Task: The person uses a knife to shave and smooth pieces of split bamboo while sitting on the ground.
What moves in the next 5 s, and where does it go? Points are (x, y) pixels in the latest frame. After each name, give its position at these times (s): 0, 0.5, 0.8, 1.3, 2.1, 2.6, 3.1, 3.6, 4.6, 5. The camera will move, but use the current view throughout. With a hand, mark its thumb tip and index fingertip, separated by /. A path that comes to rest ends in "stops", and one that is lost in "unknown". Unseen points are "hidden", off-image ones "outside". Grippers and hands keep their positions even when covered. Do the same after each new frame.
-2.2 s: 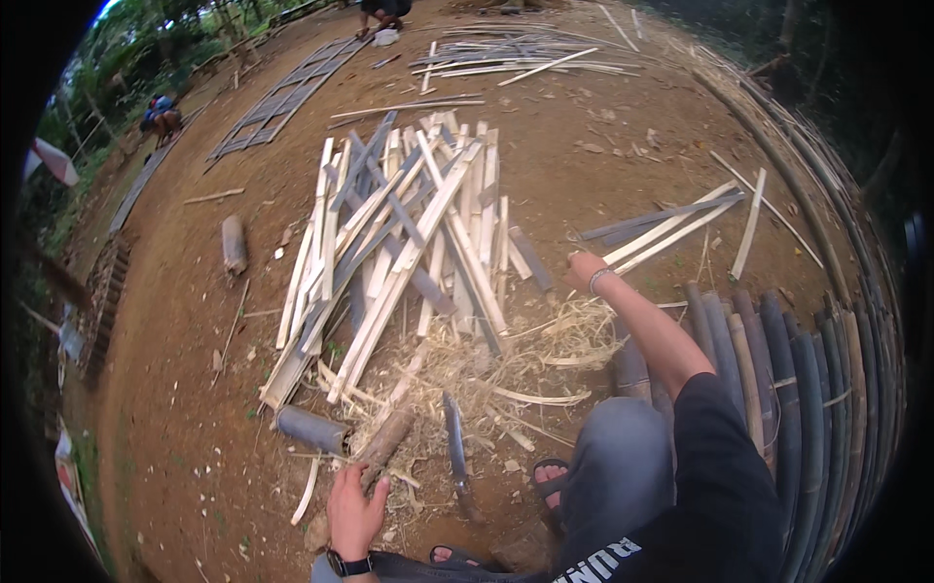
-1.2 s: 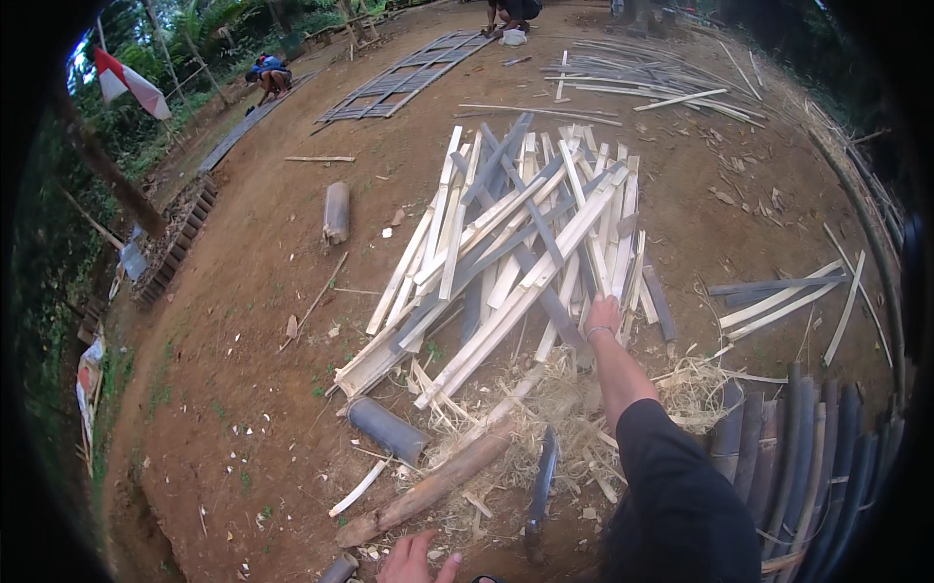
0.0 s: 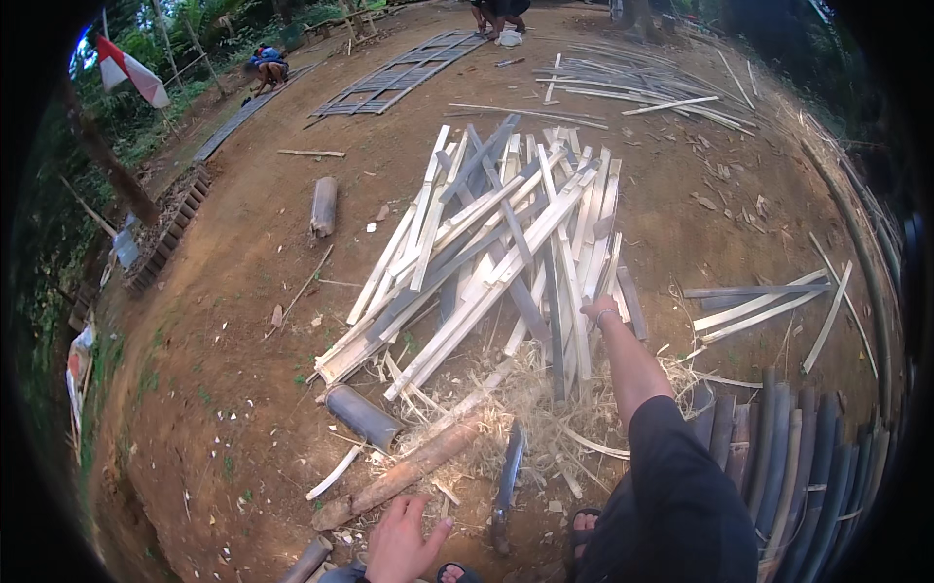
long pale split bamboo strip: (568, 262) (568, 260) (594, 268) (593, 305) (621, 349) (649, 340) (704, 400) (746, 423) (244, 560) (218, 570)
left hand: (455, 522)/(431, 497) (448, 516)/(425, 495) (444, 524)/(425, 501) (457, 522)/(438, 498) (462, 517)/(445, 493) (467, 518)/(449, 492) (474, 519)/(457, 488) (438, 514)/(414, 481) unknown
right hand: (582, 311)/(599, 307) (586, 329)/(598, 321) (615, 314)/(628, 301) (601, 329)/(617, 319) (620, 333)/(627, 334) (671, 364)/(682, 357) (765, 440)/(776, 434) (814, 443)/(825, 438) (470, 471)/(486, 461) (482, 506)/(499, 496)

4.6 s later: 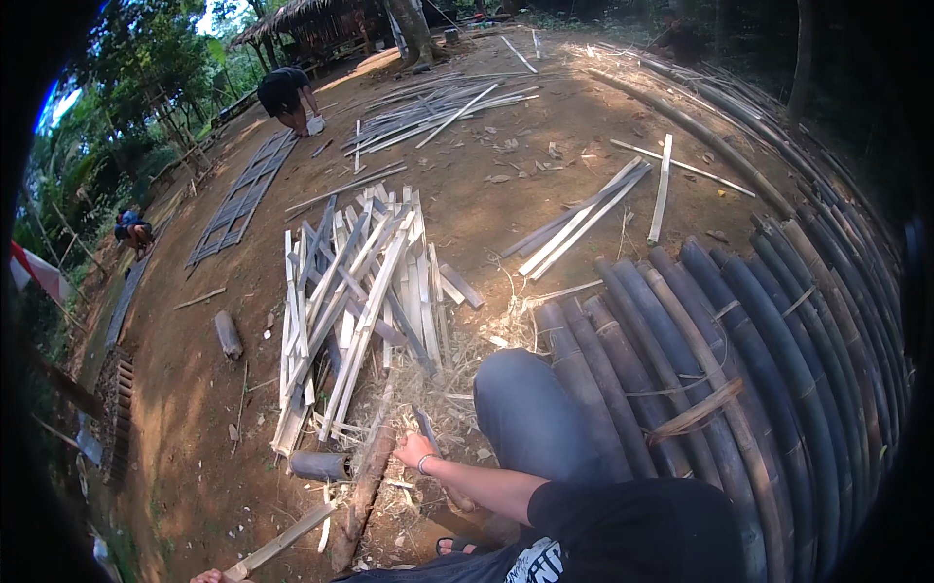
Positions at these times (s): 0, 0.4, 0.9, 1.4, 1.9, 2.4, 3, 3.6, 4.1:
machete with wooden handle: (425, 430) (431, 453) (449, 477) (416, 442) (419, 471) (445, 477) (447, 463) (424, 457) hidden
long pale split bamboo strip: (255, 557) (234, 560) (196, 576) (241, 517) (203, 499) (202, 468) (169, 472) (153, 464) (170, 423)
left hand: outside (181, 579)/(207, 567) (167, 575)/(194, 569) (181, 541)/(201, 516) (196, 517)/(220, 492) (192, 482)/(214, 459) (150, 450)/(184, 456) (139, 446)/(172, 468) (161, 419)/(183, 428)
right hand: (392, 457)/(402, 448) (440, 492)/(450, 479) (439, 489)/(451, 479) (399, 443)/(407, 458) (401, 472)/(408, 474) (466, 494)/(472, 482) (467, 471)/(467, 456) (454, 452)/(452, 437) (442, 454)/(442, 440)

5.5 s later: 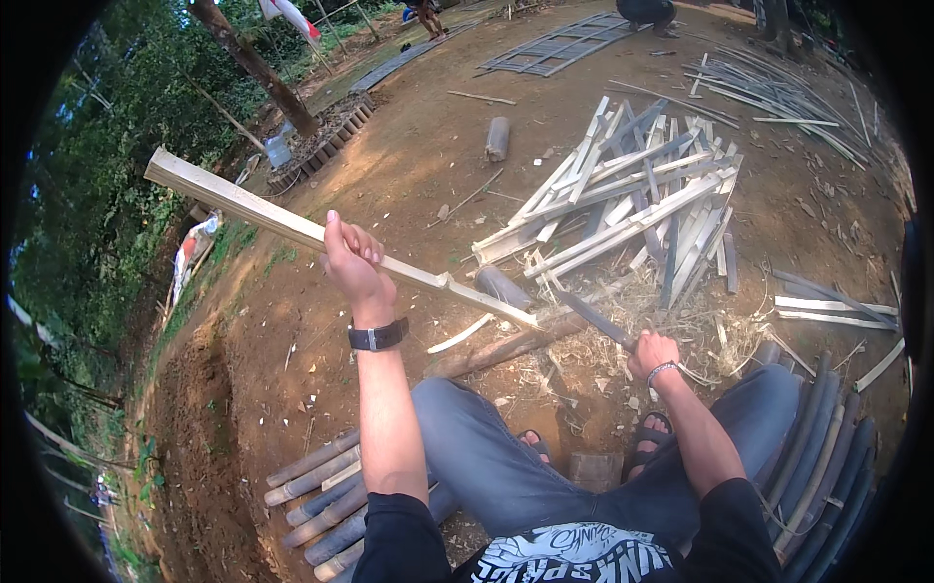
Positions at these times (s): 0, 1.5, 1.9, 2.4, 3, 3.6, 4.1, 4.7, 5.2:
machete with wooden handle: (601, 324) (542, 259) (609, 239) (620, 238) (560, 336) (603, 295) (632, 294) (742, 217) (814, 238)
long pale split bamboo strip: (350, 251) (335, 241) (397, 261) (449, 258) (464, 266) (528, 240) (588, 187) (578, 175) (565, 170)
left hand: (328, 215)/(352, 246) (236, 158)/(261, 198) (271, 181)/(309, 228) (360, 201)/(396, 242) (274, 141)/(320, 143) (346, 29)/(389, 97) outside/(543, 33) outside/(536, 9) outside/(516, 12)
right hand: (640, 354)/(648, 350) (570, 324)/(589, 325) (629, 309)/(645, 317) (632, 325)/(650, 337) (567, 412)/(584, 421) (600, 370)/(591, 405) (642, 354)/(626, 387) (752, 293)/(701, 334) (784, 331)/(720, 348)

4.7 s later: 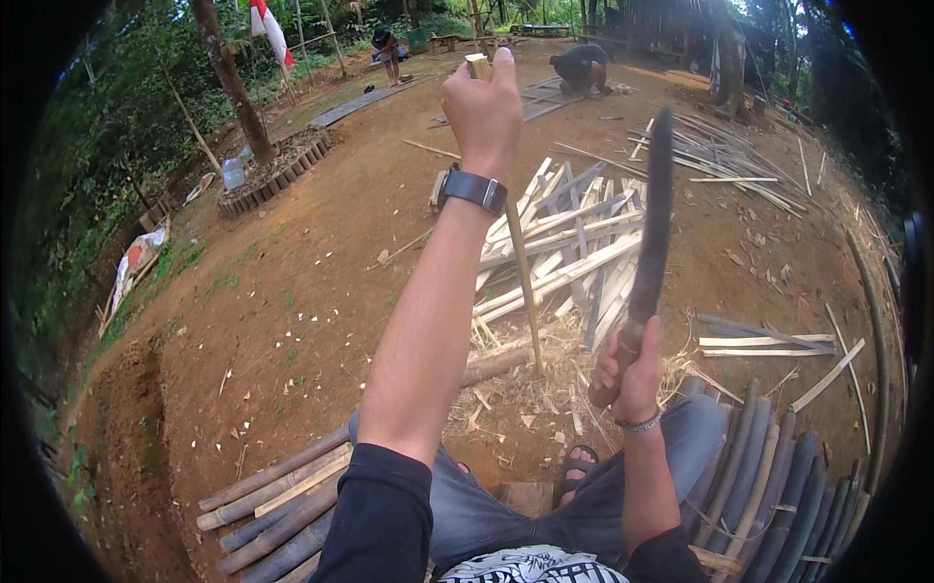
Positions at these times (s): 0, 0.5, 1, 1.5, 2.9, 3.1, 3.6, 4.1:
machete with wooden handle: (651, 255) (715, 266) (620, 286) (546, 355) (559, 291) (645, 267) (544, 393) (542, 337)
left hand: (500, 50)/(499, 83) (481, 46)/(484, 83) (499, 38)/(498, 73) (511, 50)/(504, 82) (453, 55)/(461, 80) (459, 45)/(468, 66) (468, 42)/(478, 63) (456, 45)/(452, 59)
right hand: (660, 316)/(615, 352) (690, 343)/(632, 361) (608, 345)/(580, 372) (546, 376)/(555, 399) (538, 361)/(540, 379) (558, 340)/(557, 354) (534, 401)/(541, 411) (534, 392)/(540, 399)

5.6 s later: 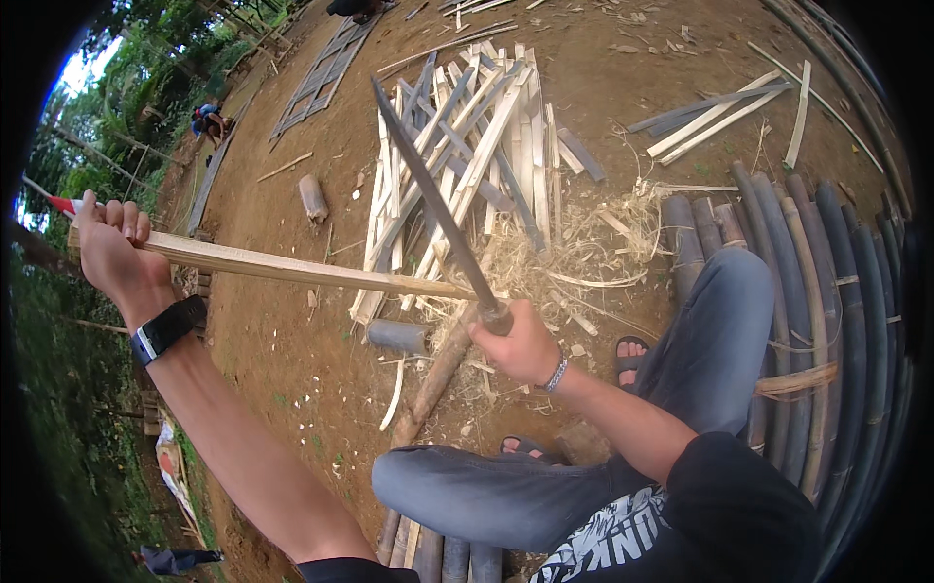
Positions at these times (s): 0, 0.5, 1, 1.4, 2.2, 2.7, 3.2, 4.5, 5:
machete with wooden handle: (441, 211) (472, 186) (488, 183) (488, 199) (515, 270) (455, 211) (486, 270) (429, 309) (422, 298)
long pale split bamboo strip: (292, 270) (292, 260) (286, 258) (284, 256) (254, 260) (262, 261) (269, 330) (241, 322) (242, 319)
left hand: (89, 190)/(99, 216) (95, 176)/(103, 201) (101, 167)/(106, 191) (111, 169)/(114, 193) (118, 165)/(138, 173) (114, 191)/(124, 215) (101, 304)/(117, 331) (75, 258)/(113, 259) (77, 264)/(137, 248)
right hand: (479, 332)/(492, 346) (482, 326)/(495, 342) (481, 315)/(502, 339) (504, 303)/(522, 321) (529, 323)/(538, 326) (478, 310)/(492, 314) (503, 346)/(513, 356) (475, 387)/(496, 390) (478, 344)/(481, 381)

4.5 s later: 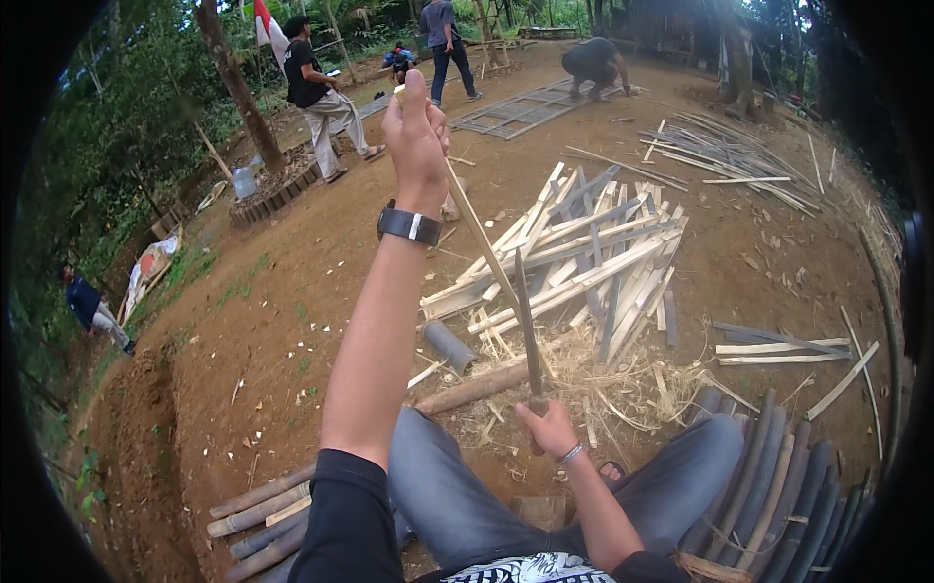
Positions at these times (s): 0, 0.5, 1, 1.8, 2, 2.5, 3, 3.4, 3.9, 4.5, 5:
machete with wooden handle: (528, 335) (540, 323) (603, 268) (669, 279) (558, 310) (652, 277) (574, 322) (582, 333) (647, 279) (574, 323) (618, 276)
long pale split bamboo strip: (479, 236) (493, 236) (497, 243) (490, 245) (477, 240) (513, 231) (556, 221) stops
left hand: (410, 75)/(424, 110) (426, 85)/(453, 127) (421, 91)/(440, 136) (396, 98)/(425, 140) (385, 108)/(414, 149) (448, 84)/(468, 136) (520, 68)/(530, 126) (510, 64)/(524, 125) (529, 72)/(531, 132) stops
right hand: (517, 408)/(525, 422) (553, 377)/(530, 404) (614, 349)/(572, 382) (647, 362)/(596, 390) (575, 366)/(545, 401) (636, 366)/(595, 395) (591, 367)/(572, 403) (596, 380)/(579, 412) (655, 354)/(619, 387) (600, 371)/(580, 403) (636, 353)/(609, 387)

